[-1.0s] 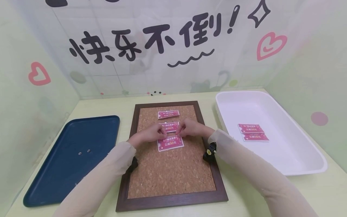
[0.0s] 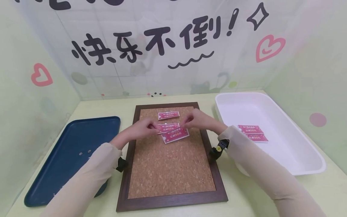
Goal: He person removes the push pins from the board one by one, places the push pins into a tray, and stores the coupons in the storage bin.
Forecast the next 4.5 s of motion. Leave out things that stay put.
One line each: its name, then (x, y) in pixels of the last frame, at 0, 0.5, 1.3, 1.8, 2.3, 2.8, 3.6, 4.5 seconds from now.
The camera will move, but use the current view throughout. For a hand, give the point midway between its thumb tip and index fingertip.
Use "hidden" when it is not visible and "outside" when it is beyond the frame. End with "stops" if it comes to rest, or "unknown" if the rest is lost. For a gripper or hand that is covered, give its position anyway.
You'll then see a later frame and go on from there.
pink coupon: (175, 135) (183, 128) (203, 116) (217, 112) (229, 110) (239, 110) (248, 115) (251, 121)
small metal push pin: (159, 131) (151, 130) (134, 135) (121, 135) (108, 138) (98, 142) (86, 147) (88, 146)
left hand: (159, 131) (151, 131) (132, 135) (119, 136) (106, 140) (95, 143) (84, 148) (85, 148)
right hand: (183, 127) (191, 119) (214, 108) (229, 106) (240, 104) (251, 104) (259, 109) (259, 115)

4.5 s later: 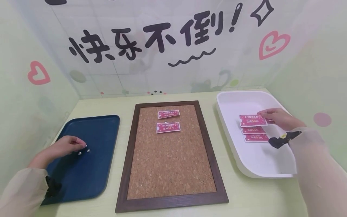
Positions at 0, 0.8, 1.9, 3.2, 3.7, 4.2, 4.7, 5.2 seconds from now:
left hand: (84, 148) (84, 149) (84, 143) (141, 129) (157, 124) (165, 123) stops
right hand: (261, 115) (259, 119) (260, 114) (197, 107) (183, 115) (178, 121) (177, 124) (177, 124)

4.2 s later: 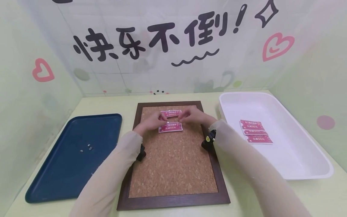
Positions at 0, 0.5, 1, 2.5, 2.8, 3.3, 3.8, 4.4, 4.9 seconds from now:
pink coupon: (171, 127) (171, 127) (171, 128) (170, 128) (171, 127) (171, 127) (171, 123) (175, 118) (185, 112)
small metal push pin: (168, 122) (168, 122) (167, 123) (167, 123) (167, 123) (167, 122) (165, 117) (159, 112) (148, 111)
left hand: (167, 122) (168, 122) (168, 123) (168, 123) (169, 124) (168, 123) (164, 118) (157, 113) (147, 111)
right hand: (180, 121) (179, 124) (179, 124) (179, 124) (178, 123) (177, 122) (178, 117) (182, 111) (193, 104)

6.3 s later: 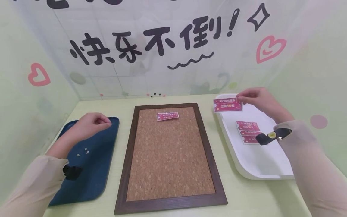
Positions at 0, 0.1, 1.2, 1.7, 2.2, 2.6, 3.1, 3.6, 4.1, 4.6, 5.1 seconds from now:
pink coupon: (228, 104) (233, 104) (248, 117) (249, 122) stops
small metal push pin: (111, 124) (108, 126) (97, 141) (98, 145) stops
left hand: (110, 125) (106, 126) (96, 142) (96, 145) (96, 147) (97, 147) (96, 144) (96, 132) (117, 124) (146, 118) (162, 115)
right hand: (239, 98) (245, 98) (258, 110) (258, 117) (258, 120) (257, 120) (257, 113) (233, 103) (201, 104) (183, 110) (180, 112)

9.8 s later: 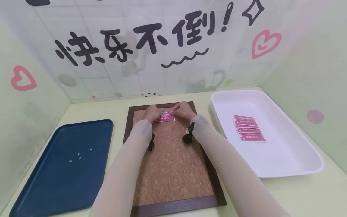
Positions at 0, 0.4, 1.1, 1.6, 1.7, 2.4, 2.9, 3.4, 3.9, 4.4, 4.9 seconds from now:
pink coupon: (165, 118) (165, 117) (165, 116) (165, 110) (166, 109) (173, 101) (185, 97) (203, 94) (217, 94) (230, 96) (240, 99)
small metal push pin: (162, 113) (162, 113) (160, 111) (158, 106) (157, 105) (148, 99) (138, 101) (132, 106) (121, 110) (110, 115) (101, 122)
left hand: (161, 114) (161, 115) (159, 111) (157, 105) (156, 104) (147, 99) (136, 101) (129, 106) (118, 111) (108, 115) (99, 122)
right hand: (171, 113) (171, 113) (172, 110) (172, 104) (173, 102) (181, 94) (195, 88) (213, 87) (229, 88) (244, 90) (254, 93)

